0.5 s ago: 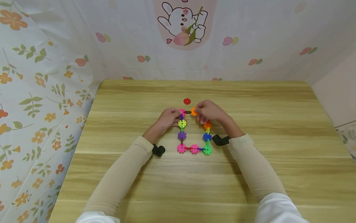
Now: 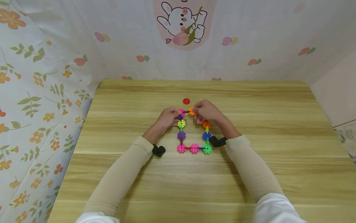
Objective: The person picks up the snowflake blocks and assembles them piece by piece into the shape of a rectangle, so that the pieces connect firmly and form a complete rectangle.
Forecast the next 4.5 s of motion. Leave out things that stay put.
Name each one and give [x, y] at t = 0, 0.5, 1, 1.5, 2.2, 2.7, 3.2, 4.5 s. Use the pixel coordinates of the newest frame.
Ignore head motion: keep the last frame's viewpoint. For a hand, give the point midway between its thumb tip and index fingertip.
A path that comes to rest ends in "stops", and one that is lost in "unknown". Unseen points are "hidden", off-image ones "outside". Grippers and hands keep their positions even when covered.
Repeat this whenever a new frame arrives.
red snowflake block: [186, 101] [186, 101] [186, 101] [186, 101] [186, 101] [186, 101] [190, 100] [202, 104]
right hand: [195, 112] [194, 112] [194, 109] [198, 97] [190, 98] [188, 100] [193, 103] [206, 108]

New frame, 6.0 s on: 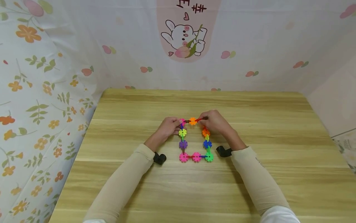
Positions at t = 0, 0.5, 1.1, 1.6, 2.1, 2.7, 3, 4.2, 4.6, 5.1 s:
left hand: [184, 124] [184, 123] [185, 122] [185, 122] [186, 123] [186, 123] [186, 120] [187, 115] [191, 115] [191, 116]
right hand: [200, 122] [203, 121] [210, 117] [207, 120] [208, 120] [208, 120] [209, 119] [209, 115] [207, 116] [206, 116]

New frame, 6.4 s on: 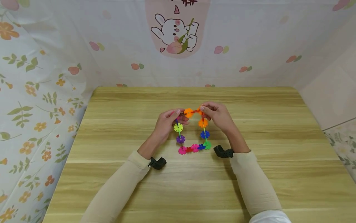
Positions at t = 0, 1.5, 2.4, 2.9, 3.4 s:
multicolored snowflake block frame: [192, 131] [191, 113] [189, 122] stops
orange snowflake block: [189, 113] [205, 100] [207, 119] [206, 122] [205, 123]
red snowflake block: [195, 111] [210, 106] [209, 125] [207, 127] [206, 128]
left hand: [184, 111] [174, 112] [173, 109] stops
right hand: [202, 109] [216, 110] [212, 132] [210, 134] [211, 134]

